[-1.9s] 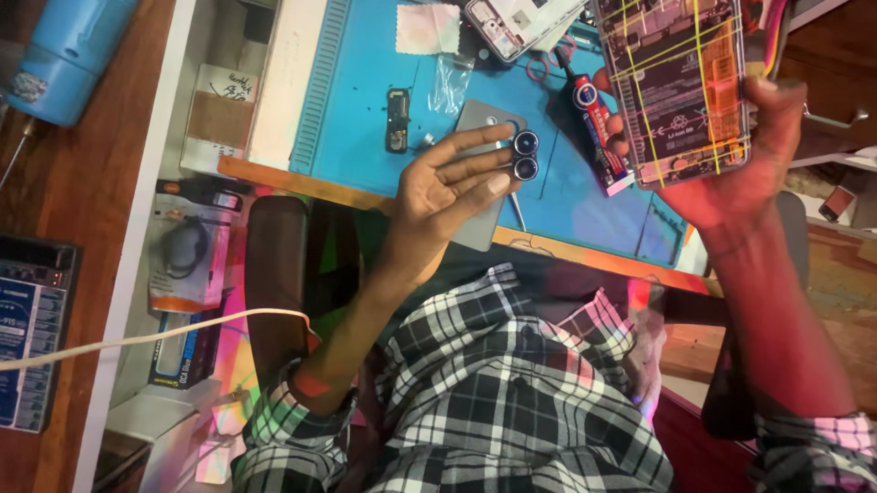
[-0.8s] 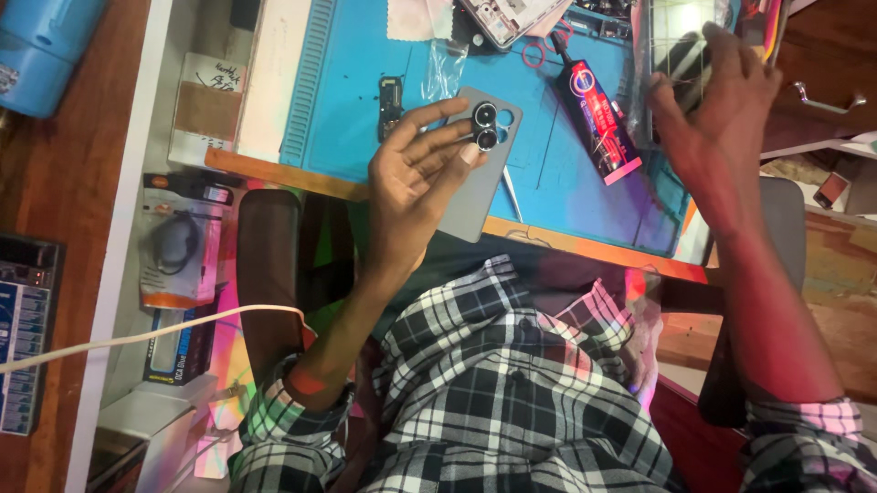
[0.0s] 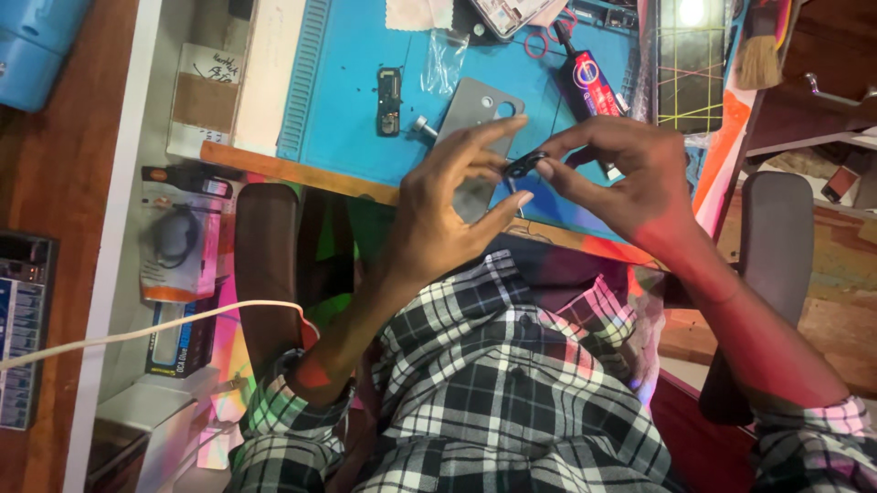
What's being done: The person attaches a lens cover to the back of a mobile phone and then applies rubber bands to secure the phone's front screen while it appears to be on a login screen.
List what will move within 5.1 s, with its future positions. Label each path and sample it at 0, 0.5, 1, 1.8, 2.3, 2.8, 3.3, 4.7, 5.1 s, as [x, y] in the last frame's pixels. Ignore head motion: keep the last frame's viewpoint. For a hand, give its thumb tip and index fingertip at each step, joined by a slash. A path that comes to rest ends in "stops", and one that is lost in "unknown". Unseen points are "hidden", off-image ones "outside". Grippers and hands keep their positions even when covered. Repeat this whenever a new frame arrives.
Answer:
black double-ring camera lens cover: [525, 164] [562, 130] [601, 90] [545, 134] [533, 132] [533, 136] [542, 145] hidden hidden
lavender POCO phone back panel with grey inside: [474, 144] [470, 156] [493, 145] [517, 188] [510, 188] [511, 191] [514, 195] [502, 211] [517, 231]
left hand: [528, 199]/[519, 119] [463, 156]/[426, 98] [475, 160]/[470, 123] [506, 195]/[487, 102] [503, 193]/[488, 104] [502, 192]/[485, 106] [504, 197]/[488, 113] [528, 209]/[526, 174] [526, 241]/[514, 208]
right hand: [547, 168]/[549, 149] [590, 122]/[574, 122] [628, 99]/[628, 91] [562, 163]/[559, 151] [550, 161]/[549, 146] [580, 128]/[591, 91] [545, 151]/[551, 101] [549, 185]/[560, 164] [567, 201]/[574, 184]

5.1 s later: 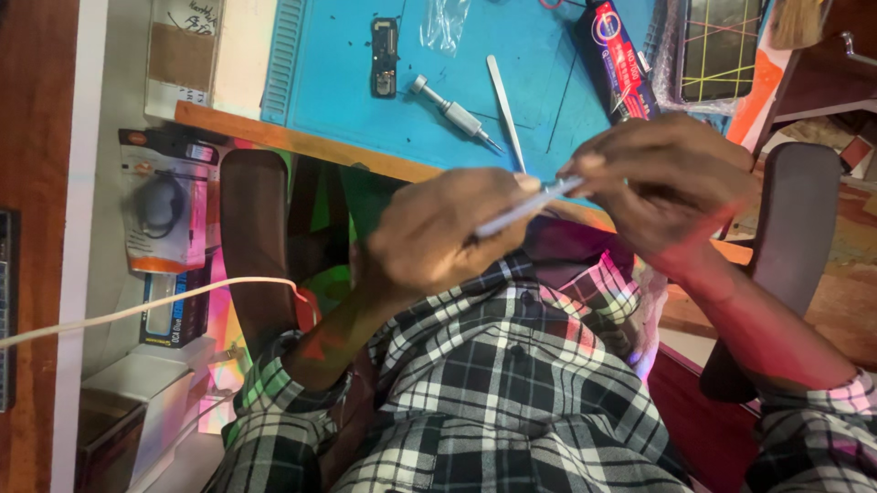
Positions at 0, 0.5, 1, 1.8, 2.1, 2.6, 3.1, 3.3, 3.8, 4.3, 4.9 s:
black double-ring camera lens cover: hidden [560, 239] [557, 253] [554, 236] [552, 239] [519, 189] [537, 128] [535, 131] [530, 151] stops
lavender POCO phone back panel with grey inside: [528, 208] [508, 241] [506, 230] [506, 227] [504, 230] [398, 113] [441, 70] [439, 74] [453, 82] stops
left hand: [534, 218]/[522, 181] [534, 276]/[542, 240] [534, 283]/[531, 253] [523, 283]/[518, 233] [520, 284]/[520, 242] [492, 228]/[491, 245] [399, 125]/[408, 107] [399, 149]/[449, 126] [496, 161]/[498, 153] stops
right hand: [581, 175]/[589, 156] [584, 243]/[605, 227] [587, 287]/[601, 256] [577, 257]/[596, 232] [576, 282]/[596, 247] [565, 228]/[550, 177] [555, 155]/[557, 128] [548, 154]/[548, 126] [537, 154]/[534, 130] [561, 123]/[538, 134] [537, 141]/[537, 139]

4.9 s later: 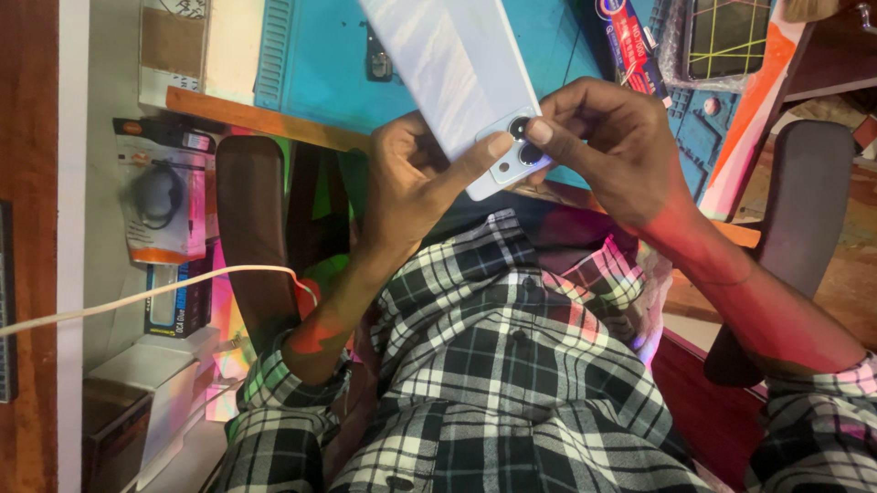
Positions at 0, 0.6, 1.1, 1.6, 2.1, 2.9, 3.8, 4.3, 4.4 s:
lavender POCO phone back panel with grey inside: [454, 71] [445, 77] [445, 77] [450, 71] [449, 81] [435, 71] [452, 70] [460, 57] [460, 57]
left hand: [497, 147]/[494, 136] [495, 147]/[492, 134] [496, 155]/[491, 136] [496, 150]/[494, 142] [495, 152]/[495, 143] [485, 140]/[479, 132] [475, 123]/[490, 133] [508, 160]/[507, 133] [507, 163]/[505, 140]
right hand: [534, 129]/[534, 127] [533, 142]/[536, 127] [532, 146]/[526, 128] [527, 138]/[520, 130] [522, 143]/[527, 133] [560, 121]/[561, 93] [531, 140]/[522, 131] [535, 132]/[527, 123] [536, 134]/[531, 125]

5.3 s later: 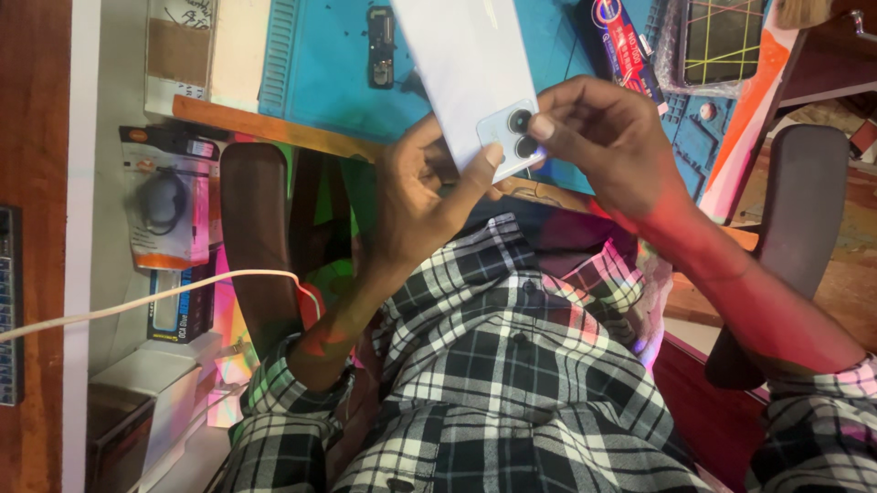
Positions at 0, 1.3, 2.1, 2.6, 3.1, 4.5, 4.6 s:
black double-ring camera lens cover: [523, 133] [545, 120] [536, 128] [520, 144] [513, 154] [553, 111] [579, 116]
lavender POCO phone back panel with grey inside: [471, 60] [516, 59] [511, 69] [494, 80] [478, 91] [460, 102] [460, 108]
left hand: [496, 153]/[497, 131] [498, 164]/[510, 141] [498, 165]/[504, 150] [489, 166]/[485, 156] [483, 158]/[486, 150] [499, 191]/[500, 194] [502, 215]/[509, 215]
right hand: [536, 123]/[533, 111] [550, 112]/[543, 101] [540, 123]/[539, 114] [523, 141]/[524, 127] [517, 152]/[512, 133] [576, 127]/[576, 81] [606, 131]/[607, 83]

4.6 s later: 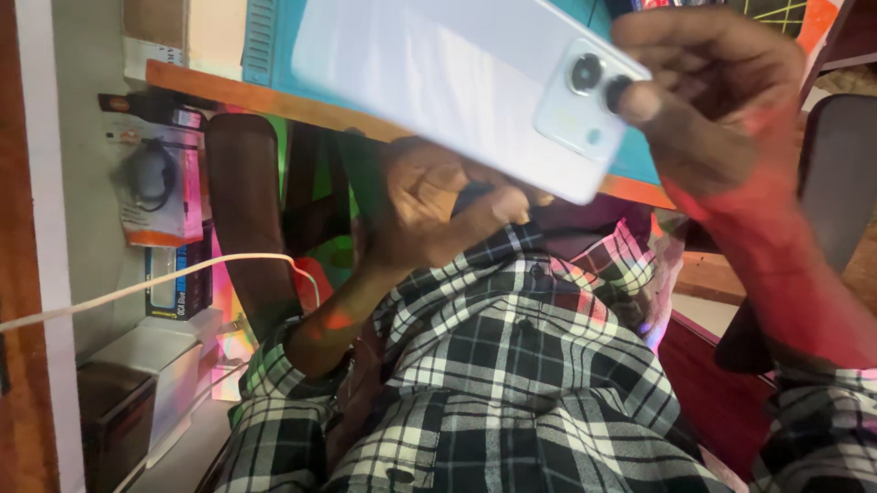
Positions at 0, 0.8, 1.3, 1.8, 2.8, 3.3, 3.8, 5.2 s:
black double-ring camera lens cover: [602, 84] [562, 214] [613, 214] [647, 216] [655, 205] [659, 213] [650, 215] [637, 219]
lavender POCO phone back panel with grey inside: [466, 75] [572, 296] [631, 268] [643, 276] [659, 250] [667, 247] [670, 235] [659, 236]
left hand: [511, 197]/[520, 196] [552, 301]/[589, 258] [585, 239]/[562, 169] [622, 213]/[614, 179] [660, 229]/[639, 169] [655, 210]/[642, 186] [618, 208]/[631, 184] [655, 225]/[609, 190]
right hand: [632, 101]/[635, 44] [648, 196]/[617, 146] [708, 189]/[655, 146] [700, 192]/[658, 172] [664, 239]/[632, 184] [667, 253]/[638, 195] [654, 257]/[628, 193] [646, 267]/[623, 216]

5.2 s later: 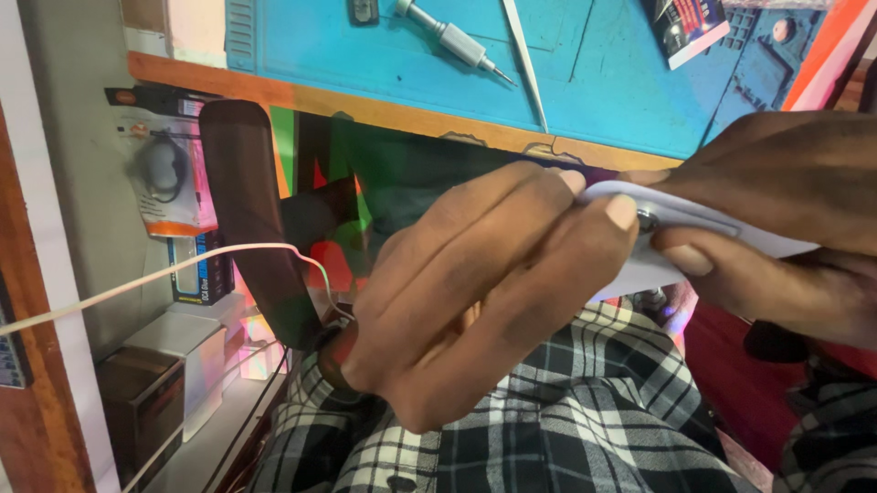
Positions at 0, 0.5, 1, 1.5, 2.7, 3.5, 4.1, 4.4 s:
black double-ring camera lens cover: [645, 219] [587, 186] [568, 116] [567, 120] [627, 190] [583, 158] [589, 178] [621, 177]
lavender POCO phone back panel with grey inside: [671, 240] [627, 244] [624, 156] [619, 173] [670, 257] [633, 248] [625, 233] [649, 226]
left hand: [657, 240]/[598, 198] [569, 186]/[572, 144] [627, 196]/[640, 139] [642, 211]/[613, 150] [631, 282]/[598, 120] [572, 220]/[530, 90] [578, 217]/[558, 62] [595, 230]/[558, 99]
right hand: [662, 267]/[637, 206] [682, 240]/[651, 143] [666, 220]/[679, 131] [648, 257]/[678, 134] [788, 110]/[754, 97] [731, 102]/[680, 112] [695, 118]/[666, 109] [699, 128]/[684, 110]

